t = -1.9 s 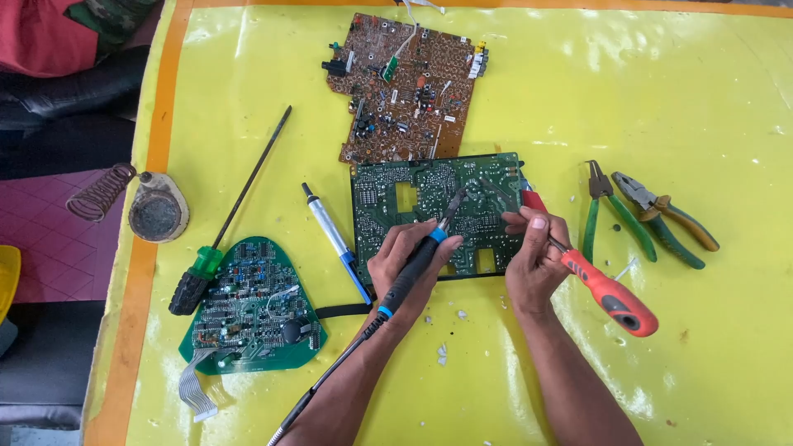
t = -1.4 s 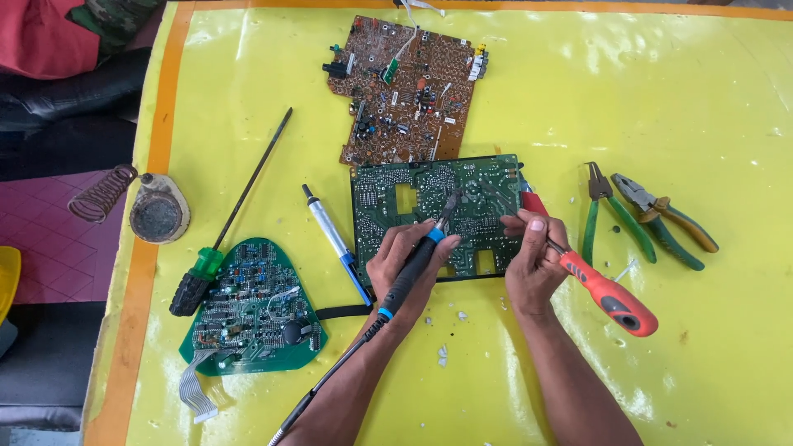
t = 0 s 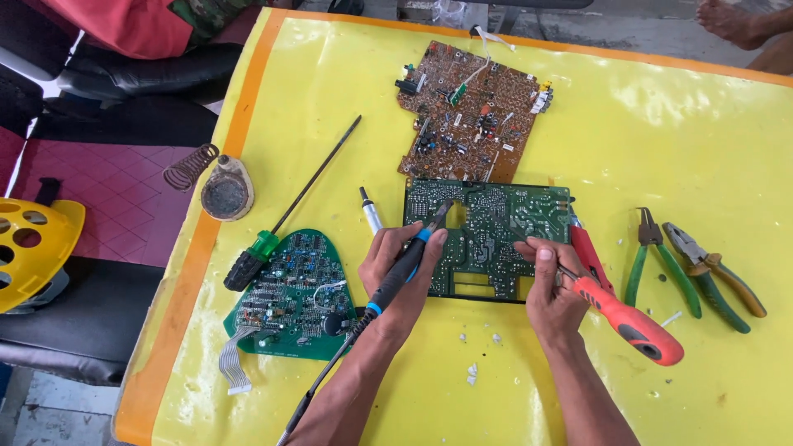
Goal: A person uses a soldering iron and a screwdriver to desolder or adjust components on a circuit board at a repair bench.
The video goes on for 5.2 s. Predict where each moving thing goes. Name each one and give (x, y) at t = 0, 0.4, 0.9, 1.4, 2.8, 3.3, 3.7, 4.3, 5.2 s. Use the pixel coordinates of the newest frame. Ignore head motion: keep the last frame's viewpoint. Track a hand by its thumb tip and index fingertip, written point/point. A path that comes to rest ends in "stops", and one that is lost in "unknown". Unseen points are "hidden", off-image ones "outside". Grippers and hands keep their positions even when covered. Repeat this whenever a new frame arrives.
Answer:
black and blue soldering iron: (404, 265) (399, 260) (387, 264) (376, 263) (381, 267) (376, 268) (379, 270) (381, 266) (383, 264)
red-handled screwdriver: (596, 294) (597, 266) (592, 284) (587, 279) (595, 282) (593, 282) (590, 280) (589, 278) (578, 276)
left hand: (441, 233)/(423, 227) (433, 229)/(419, 225) (421, 226)/(409, 226) (409, 222)/(401, 225) (412, 226)/(404, 233) (407, 226)/(398, 234) (406, 227)/(401, 232) (409, 224)/(400, 228) (414, 223)/(403, 228)
right hand: (545, 249)/(528, 241) (552, 227)/(529, 223) (550, 234)/(530, 229) (542, 235)/(521, 231) (549, 239)/(527, 239) (553, 237)/(532, 234) (547, 238)/(526, 238) (547, 235)/(525, 234) (538, 234)/(520, 230)

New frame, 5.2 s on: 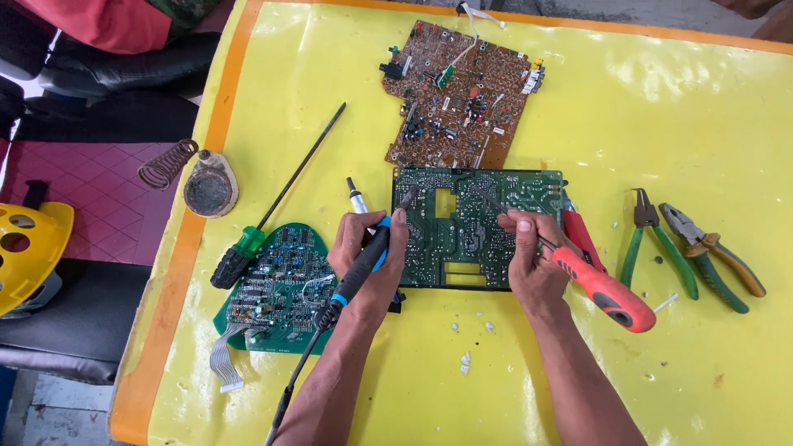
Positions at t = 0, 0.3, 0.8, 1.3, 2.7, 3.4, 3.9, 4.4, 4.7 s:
black and blue soldering iron: (368, 256) (370, 256) (371, 257) (379, 261) (384, 254) (389, 255) (385, 256) (374, 261) (377, 265)
left hand: (398, 213)/(387, 218) (400, 214)/(388, 217) (403, 214)/(392, 217) (413, 217)/(399, 221) (424, 218)/(405, 211) (432, 222)/(411, 216) (421, 219)/(400, 213) (410, 218)/(397, 218) (408, 220)/(398, 221)

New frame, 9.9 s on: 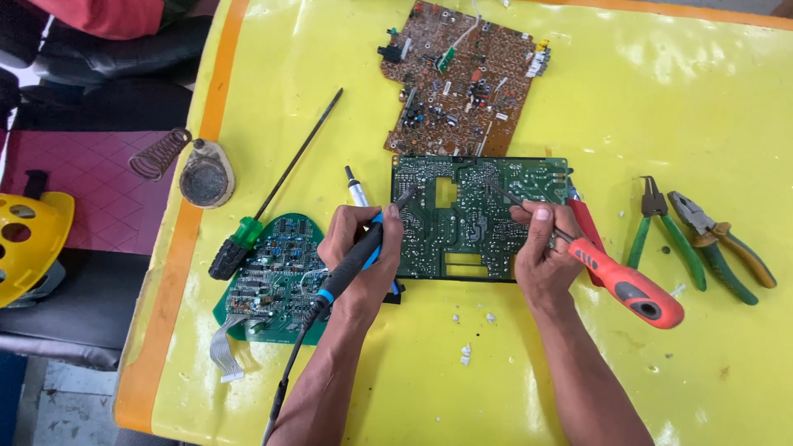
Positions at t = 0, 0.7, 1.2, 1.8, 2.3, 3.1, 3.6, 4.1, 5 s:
black and blue soldering iron: (357, 256) (356, 256) (367, 255) (368, 256) (372, 258) (362, 253) (359, 256) (356, 260) (336, 259)

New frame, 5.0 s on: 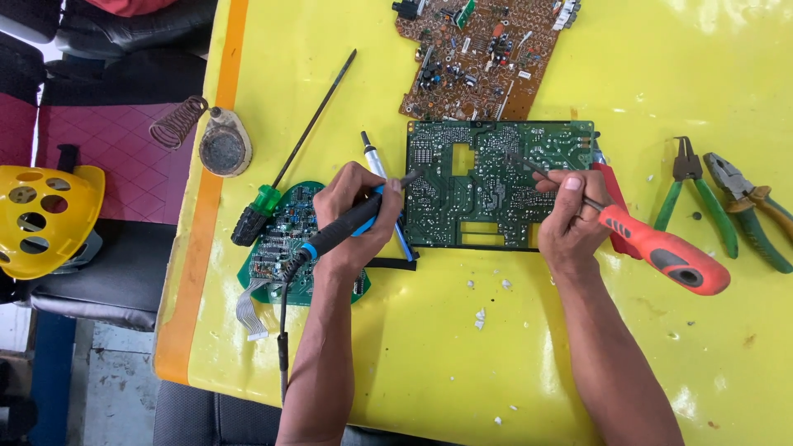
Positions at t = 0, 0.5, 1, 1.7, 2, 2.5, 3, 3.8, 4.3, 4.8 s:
black and blue soldering iron: (349, 221) (319, 216) (320, 214) (325, 213) (325, 213) (327, 211) (330, 213) (350, 210) (363, 212) (373, 213)
red-handled screwdriver: (622, 223) (635, 214) (640, 209) (662, 189) (659, 189) (679, 179) (673, 184) (671, 185) (640, 195) (631, 198)
left hand: (391, 175)/(386, 189) (376, 188)/(365, 196) (378, 189)/(369, 196) (381, 187)/(369, 195) (382, 188)/(371, 194) (381, 179)/(370, 188) (388, 183)/(374, 188) (395, 170)/(384, 176) (403, 166)/(390, 169) (409, 166)/(397, 167)
right hand: (576, 179)/(550, 179) (580, 180)/(551, 182) (584, 175)/(553, 179) (597, 166)/(565, 178) (595, 166)/(560, 177) (612, 158)/(576, 175) (609, 158)/(576, 172) (606, 154)/(576, 165) (581, 158)/(559, 159) (572, 159)/(551, 161)

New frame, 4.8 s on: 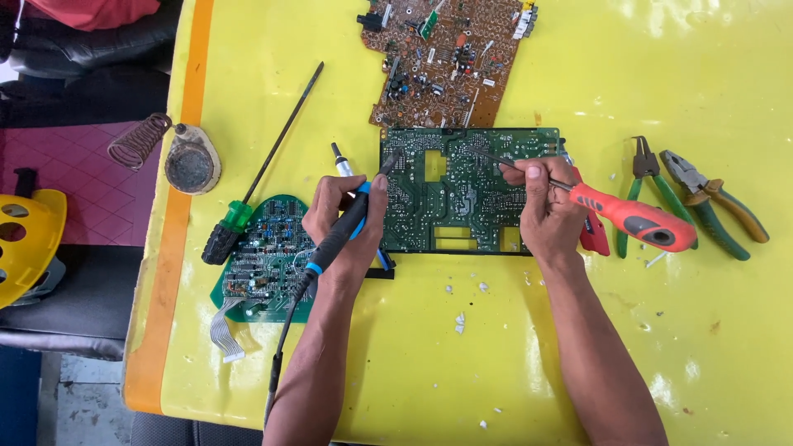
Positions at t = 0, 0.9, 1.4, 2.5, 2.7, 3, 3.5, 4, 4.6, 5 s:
black and blue soldering iron: (343, 228) (350, 221) (357, 229) (303, 235) (287, 236) (290, 233) (291, 235) (305, 231) (351, 231) (375, 238)
red-handled screwdriver: (591, 199) (581, 205) (584, 199) (658, 164) (658, 160) (663, 161) (665, 160) (647, 206) (564, 241) (554, 254)
left hand: (377, 180)/(364, 181) (387, 179)/(372, 177) (390, 181)/(375, 182) (365, 217)/(346, 217) (349, 223)/(335, 221) (351, 218)/(338, 216) (360, 216)/(341, 212) (364, 210)/(346, 202) (395, 196)/(373, 183) (407, 194)/(389, 189)
right hand: (534, 165)/(515, 168) (528, 168)/(512, 167) (529, 167)/(512, 171) (582, 168)/(566, 181) (582, 166)/(567, 184) (586, 167)/(570, 183) (584, 168)/(571, 184) (573, 169)/(556, 168) (527, 192)/(512, 184) (511, 202)/(502, 192)

